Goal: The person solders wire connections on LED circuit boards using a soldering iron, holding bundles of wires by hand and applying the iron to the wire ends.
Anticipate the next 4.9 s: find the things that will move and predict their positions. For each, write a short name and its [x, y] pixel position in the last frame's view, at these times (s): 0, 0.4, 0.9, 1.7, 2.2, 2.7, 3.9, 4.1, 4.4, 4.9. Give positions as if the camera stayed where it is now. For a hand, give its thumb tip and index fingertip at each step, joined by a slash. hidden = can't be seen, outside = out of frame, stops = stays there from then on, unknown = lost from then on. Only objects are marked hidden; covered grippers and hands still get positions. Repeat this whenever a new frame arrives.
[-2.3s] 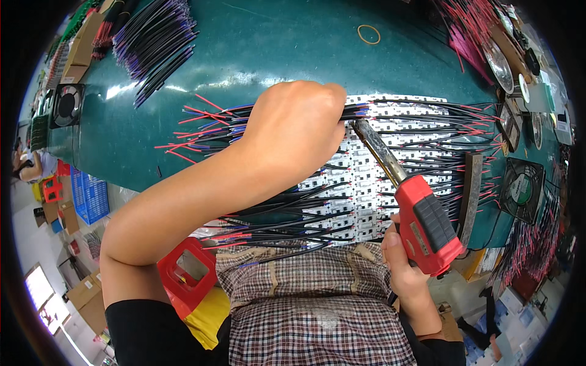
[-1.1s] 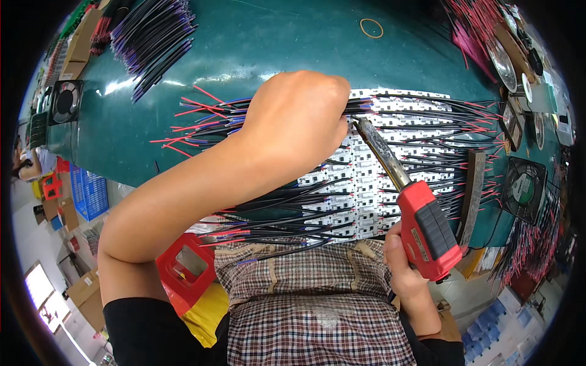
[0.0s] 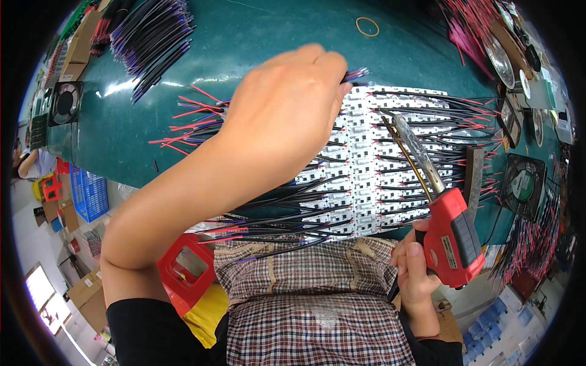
red soldering gun: [449, 216] [428, 223] [419, 214] [427, 218] [421, 218] [423, 221] [431, 231] [425, 231] [421, 227] [417, 224]
small bundle of black wires with blue tips: [346, 78] [342, 114] [348, 118] [352, 119] [347, 111] [356, 117] [339, 154] [339, 134] [343, 133] [350, 135]
left hand: [343, 84]/[327, 80] [337, 125]/[322, 114] [336, 126]/[322, 119] [337, 128]/[321, 119] [332, 120]/[326, 112] [335, 121]/[327, 115] [330, 162]/[322, 153] [334, 148]/[327, 132] [335, 146]/[329, 131] [339, 148]/[329, 138]
right hand: [407, 242]/[416, 219] [389, 252]/[395, 238] [382, 247]/[387, 238] [386, 250]/[387, 238] [383, 250]/[384, 241] [387, 250]/[389, 247] [392, 261]/[402, 237] [388, 260]/[396, 238] [381, 260]/[384, 245] [380, 256]/[385, 243]

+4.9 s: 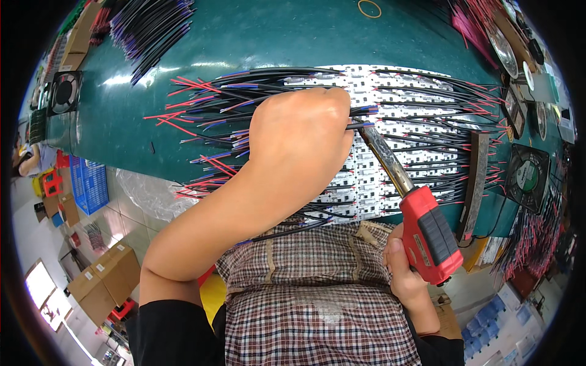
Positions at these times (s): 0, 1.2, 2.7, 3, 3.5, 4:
red soldering gun: [421, 210] [419, 216] [425, 231] stops
small bundle of black wires with blue tips: [353, 113] [357, 112] [345, 132] [347, 130] [354, 128] [350, 121]
left hand: [341, 127]/[331, 116] [342, 123]/[332, 112] [341, 137]/[335, 129] [343, 137]/[336, 127] [344, 136]/[336, 125] [341, 131]/[334, 123]
right hand: [383, 243]/[389, 230] [381, 246]/[382, 237] [389, 259]/[392, 244] [381, 256]/[384, 243] [381, 256]/[384, 246] [388, 254]/[391, 241]

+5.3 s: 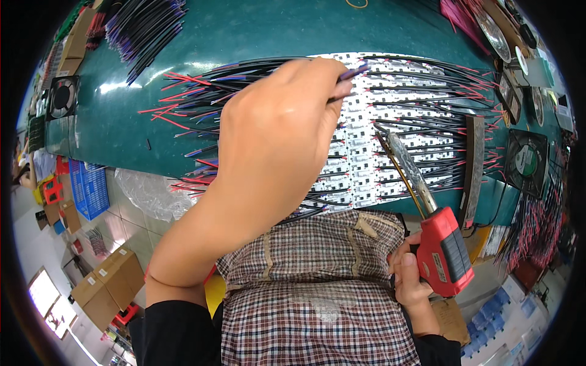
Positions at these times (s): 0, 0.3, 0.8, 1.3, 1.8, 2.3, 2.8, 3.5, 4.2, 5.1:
red soldering gun: [440, 230] [431, 237] [431, 235] [432, 233] [431, 238] [428, 239] [432, 238] [413, 226] [416, 232] [421, 236]
small bundle of black wires with blue tips: [344, 76] [331, 136] [331, 134] [327, 131] [327, 130] [329, 130] [331, 137] [338, 136] [343, 136] [345, 132]
left hand: [342, 94]/[332, 86] [326, 142]/[324, 131] [326, 141]/[327, 127] [325, 139]/[319, 121] [327, 138]/[317, 124] [321, 137]/[316, 123] [331, 142]/[324, 128] [331, 144]/[325, 132] [331, 144]/[326, 130] [332, 141]/[327, 127]
right hand: [400, 255]/[406, 234] [394, 262]/[401, 240] [393, 262]/[401, 237] [395, 260]/[402, 236] [392, 265]/[399, 239] [390, 265]/[398, 240] [394, 264]/[401, 239] [379, 254]/[383, 245] [381, 258]/[384, 249] [383, 261]/[385, 251]

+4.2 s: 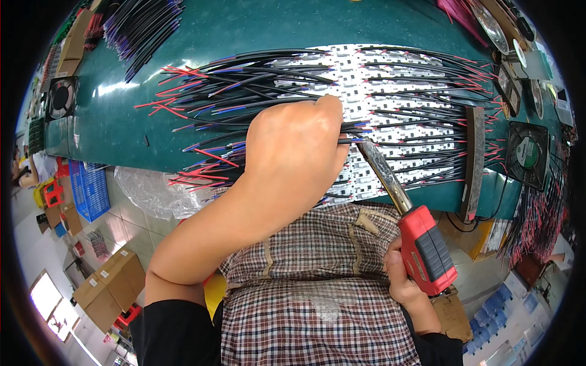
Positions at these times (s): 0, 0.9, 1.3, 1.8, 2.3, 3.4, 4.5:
red soldering gun: [419, 228] [425, 232] [432, 232] [424, 241] [416, 229] [418, 230] [424, 231]
small bundle of black wires with blue tips: [344, 130] [346, 126] [343, 115] [337, 145] [342, 144] [342, 136] [348, 137]
left hand: [333, 139]/[327, 124] [333, 136]/[328, 121] [341, 122]/[329, 117] [340, 147]/[331, 139] [339, 146]/[328, 140] [339, 141]/[329, 129] [338, 142]/[328, 136]
right hand: [384, 255]/[387, 245] [386, 258]/[388, 247] [397, 256]/[398, 252] [386, 266]/[388, 258] [382, 256]/[385, 247] stops

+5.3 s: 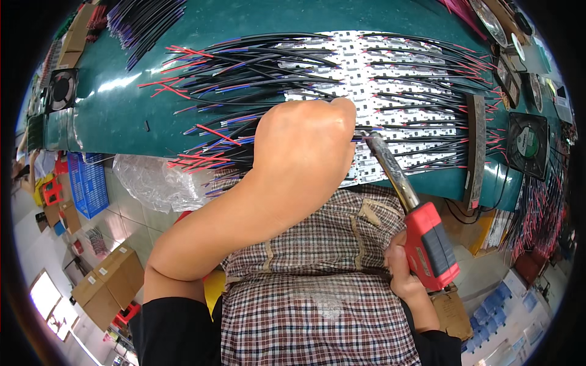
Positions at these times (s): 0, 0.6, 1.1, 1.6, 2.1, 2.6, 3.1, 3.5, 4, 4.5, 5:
red soldering gun: [424, 224] [437, 228] [432, 237] [417, 228] [414, 228] [422, 231] [415, 229] [421, 232] [413, 229] [428, 235] [437, 233]
small bundle of black wires with blue tips: [357, 132] [350, 119] [340, 162] [342, 159] [351, 158] [348, 151] [350, 154] [352, 156] [349, 152] [347, 154] [335, 139]
left hand: [341, 137]/[333, 129] [346, 118]/[341, 110] [342, 142]/[336, 141] [339, 146]/[336, 145] [337, 148]/[336, 147] [338, 146]/[336, 143] [339, 148]/[335, 145] [339, 148]/[336, 146] [338, 146]/[336, 143] [337, 147]/[335, 142] [338, 146]/[336, 134]
right hand: [387, 248]/[388, 240] [402, 249]/[404, 248] [393, 261]/[394, 255] [384, 255]/[387, 247] [382, 254]/[386, 246] [385, 257]/[388, 248] [385, 254]/[387, 246] [388, 258]/[390, 249] [383, 255]/[387, 247] [391, 258]/[393, 250] [403, 254]/[405, 249]

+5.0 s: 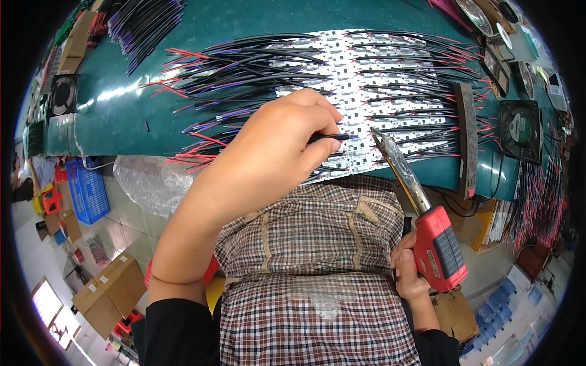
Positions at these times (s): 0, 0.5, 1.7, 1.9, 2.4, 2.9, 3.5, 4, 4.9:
red soldering gun: [434, 227] [441, 241] [409, 236] [418, 240] [415, 235] [412, 237] [433, 240] [431, 251] [412, 243]
small bundle of black wires with blue tips: [328, 137] [341, 151] [350, 151] [351, 150] [349, 149] [353, 153] [347, 146] [353, 168] [352, 166]
left hand: [331, 143]/[328, 133] [340, 152]/[338, 145] [342, 156]/[333, 154] [342, 156]/[333, 154] [341, 155]/[333, 152] [341, 157]/[335, 153] [339, 151]/[336, 145] [339, 167]/[339, 168] [340, 167]/[338, 172]
right hand: [401, 250]/[403, 245] [405, 264]/[408, 255] [383, 259]/[386, 249] [385, 263]/[388, 254] [385, 261]/[388, 253] [383, 262]/[386, 255] [400, 262]/[403, 256] [394, 275]/[395, 271] [385, 267]/[387, 260]

